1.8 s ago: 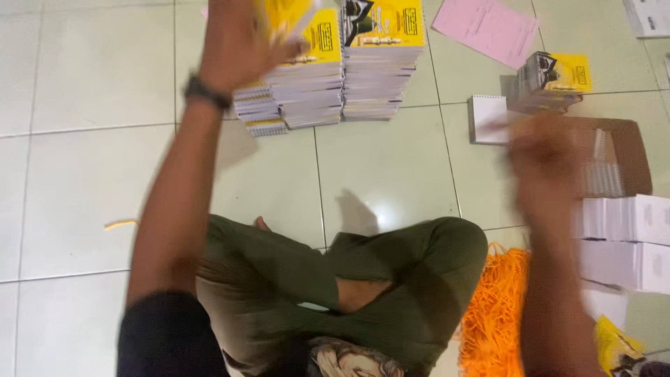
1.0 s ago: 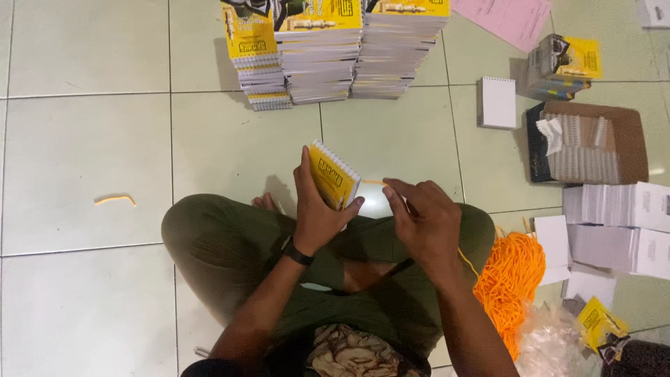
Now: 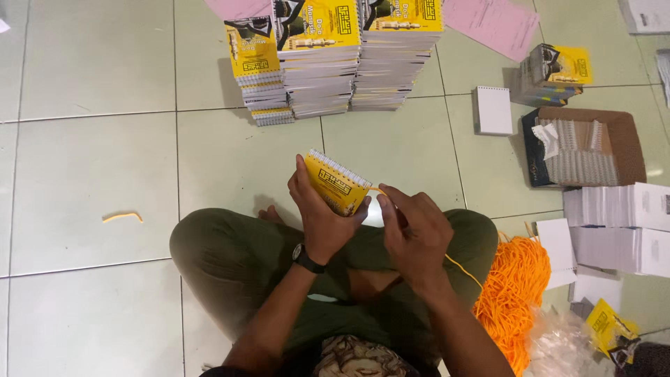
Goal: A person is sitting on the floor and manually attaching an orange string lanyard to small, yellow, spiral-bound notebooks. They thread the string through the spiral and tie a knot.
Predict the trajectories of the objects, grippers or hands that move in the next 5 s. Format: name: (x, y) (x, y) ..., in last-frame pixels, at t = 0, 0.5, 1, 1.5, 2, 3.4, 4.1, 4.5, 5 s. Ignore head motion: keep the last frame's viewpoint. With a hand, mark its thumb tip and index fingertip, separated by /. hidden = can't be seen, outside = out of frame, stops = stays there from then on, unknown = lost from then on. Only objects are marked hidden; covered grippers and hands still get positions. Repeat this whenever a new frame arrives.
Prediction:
yellow spiral notebook: (337, 186) (339, 187) (343, 194) (346, 198) (349, 206) (310, 191) (340, 210) (340, 207) (353, 217)
orange string lanyard: (448, 258) (447, 253) (439, 262) (448, 278) (388, 220) (376, 168) (371, 168) (380, 170) (461, 273)
left hand: (370, 205)/(298, 160) (373, 202)/(298, 160) (373, 215)/(305, 168) (348, 213)/(315, 179) (380, 229)/(310, 180) (347, 203)/(285, 165) (368, 214)/(323, 181) (364, 216)/(325, 179) (381, 214)/(335, 180)
right hand: (384, 202)/(381, 192) (384, 199)/(385, 182) (353, 214)/(387, 161) (350, 212)/(374, 162) (376, 240)/(383, 169) (385, 178)/(384, 180) (375, 182)/(371, 183) (384, 184)/(381, 182) (393, 183)/(383, 179)

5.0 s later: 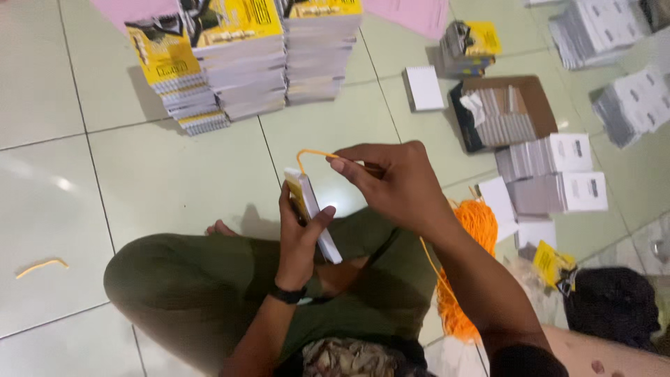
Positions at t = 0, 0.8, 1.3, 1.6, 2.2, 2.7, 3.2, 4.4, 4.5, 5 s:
yellow spiral notebook: (309, 209) (287, 191) (290, 195) (303, 218) (335, 207) (289, 187) stops
orange string lanyard: (423, 243) (350, 181) (412, 271) (401, 264) (166, 137) (223, 181) (311, 175) (325, 200) (325, 201) (332, 196)
left hand: (338, 201)/(285, 177) (331, 198)/(255, 165) (336, 207)/(253, 170) (273, 205)/(305, 214) outside (178, 148)/(191, 135) (319, 187)/(327, 183) (334, 208)/(334, 209) (333, 210)/(334, 210) (336, 210)/(337, 214)
right hand: (344, 166)/(333, 164) (347, 186)/(344, 187) (327, 199)/(327, 159) (328, 206)/(336, 197) (348, 190)/(351, 194) (337, 205)/(335, 185) (354, 182)/(352, 184) (333, 196)/(331, 198) stops

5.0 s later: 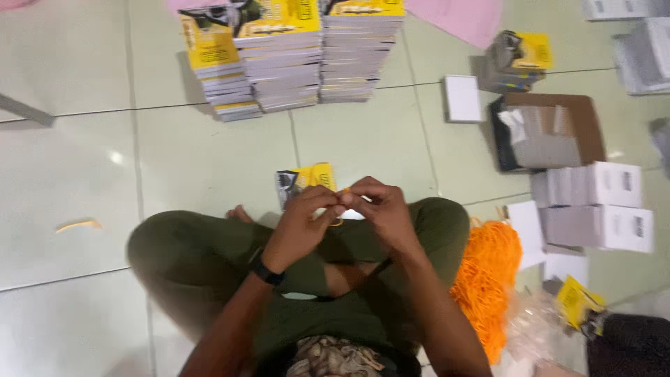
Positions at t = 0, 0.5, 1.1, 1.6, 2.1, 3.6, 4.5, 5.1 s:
yellow spiral notebook: (306, 182) (306, 182) (306, 182) (306, 182) (306, 182) (306, 182) (326, 190) (345, 357)
orange string lanyard: (341, 196) (347, 196) (331, 188) (327, 179) (332, 190) (332, 187) (444, 135) (400, 222)
left hand: (343, 210)/(344, 214) (336, 195)/(348, 198) (326, 200)/(327, 197) (331, 195)/(336, 183) (329, 199)/(334, 191) (332, 220)/(326, 219) (329, 181)/(333, 178) (377, 333)/(382, 338)
right hand: (342, 201)/(343, 201) (344, 202)/(344, 195) (337, 192)/(335, 195) (340, 189)/(339, 189) (339, 194)/(332, 198) (339, 203)/(344, 221) (597, 102)/(599, 115) (412, 94)/(426, 104)

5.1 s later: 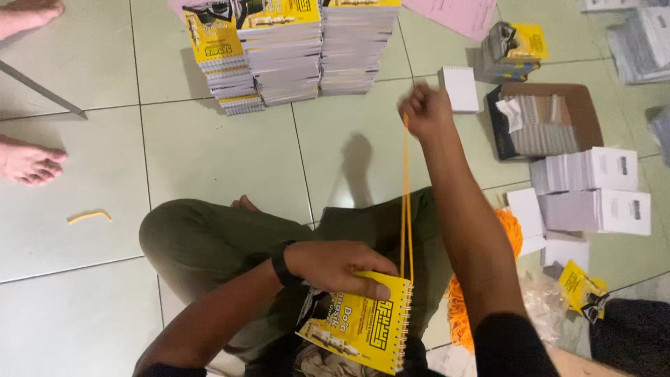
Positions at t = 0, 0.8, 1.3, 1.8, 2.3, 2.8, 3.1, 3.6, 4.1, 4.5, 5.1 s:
yellow spiral notebook: (356, 319) (268, 133) (344, 252) (355, 194) (436, 245) (424, 251) (427, 257) (425, 259) (422, 247) (403, 219) (416, 74)
orange string lanyard: (406, 204) (371, 140) (355, 181) (363, 163) (439, 232) (415, 224) (421, 223) (413, 210) (405, 197) (399, 185) (412, 56)
left hand: (386, 296)/(391, 304) (248, 95)/(261, 92) (363, 215)/(366, 223) (316, 171)/(334, 166) (437, 219)/(436, 201) (415, 222)/(416, 218) (413, 227)/(415, 213) (437, 232)/(442, 209) (430, 211)/(430, 196) (385, 188)/(387, 184) (244, 135)/(251, 136)
right hand: (416, 79)/(429, 88) (496, 171)/(494, 169) (332, 117)/(336, 127) (432, 173)/(419, 181) (459, 218)/(455, 215) (421, 229)/(423, 226) (420, 229)/(420, 228) (440, 228)/(439, 228) (429, 233)/(446, 218) (411, 244)/(420, 232) (417, 97)/(418, 83)

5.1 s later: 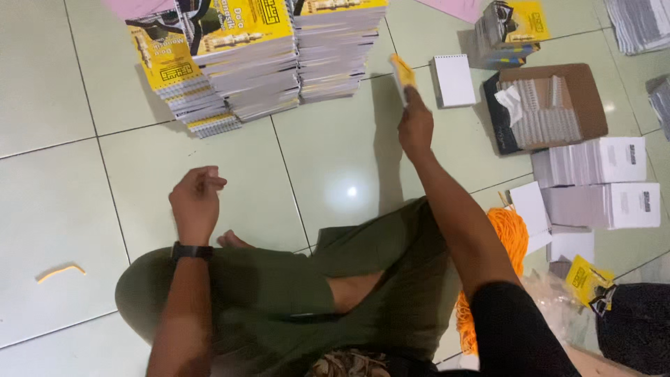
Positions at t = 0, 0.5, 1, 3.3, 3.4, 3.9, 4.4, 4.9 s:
yellow spiral notebook: (403, 79) (393, 84) (395, 90) stops
yellow spiral notebook: (339, 4) (339, 4) outside (337, 310) (333, 330) (340, 348) (317, 340) (303, 329)
orange string lanyard: hidden hidden hidden hidden (266, 164) (383, 224) (371, 231) (363, 246)
left hand: (213, 175)/(221, 175) (248, 179)/(248, 175) (241, 184)/(242, 177) (318, 270)/(332, 249) (313, 280)/(332, 266) (353, 322)/(359, 317) (323, 307)/(332, 284) (291, 281)/(304, 267)
right hand: (407, 104)/(406, 88) (387, 65)/(389, 57) outside unknown

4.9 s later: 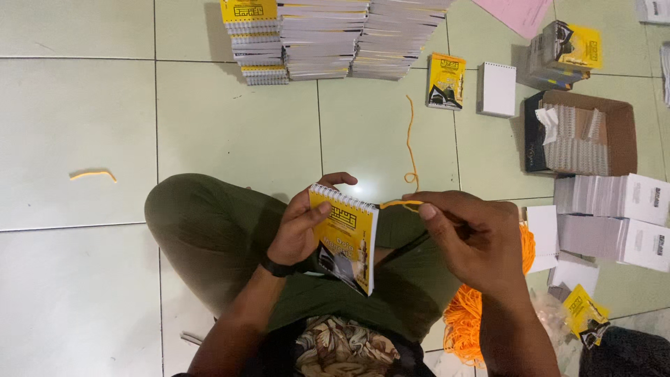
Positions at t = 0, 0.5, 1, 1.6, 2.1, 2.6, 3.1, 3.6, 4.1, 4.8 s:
yellow spiral notebook: (344, 238) (345, 232) (346, 234) (342, 242) (391, 257) stops
orange string lanyard: (412, 180) (409, 179) (407, 179) (407, 176) (296, 196) (345, 216) (357, 212) (367, 196) (381, 203) (386, 207)
left hand: (329, 210)/(341, 204) (331, 211)/(342, 206) (340, 216)/(348, 209) (316, 204)/(347, 199) (150, 140)/(160, 152) (313, 182)/(332, 187) (345, 182)/(344, 185) (363, 188)/(373, 185) (385, 199)/(387, 199) (390, 206)/(387, 199)
right hand: (424, 210)/(409, 204) (416, 224)/(404, 222) (374, 243)/(387, 188) (359, 236)/(356, 202) (399, 235)/(399, 229) (364, 204)/(383, 205) (368, 177)/(365, 182) (371, 203)/(372, 211) (385, 200)/(384, 192) (390, 201)/(389, 197)

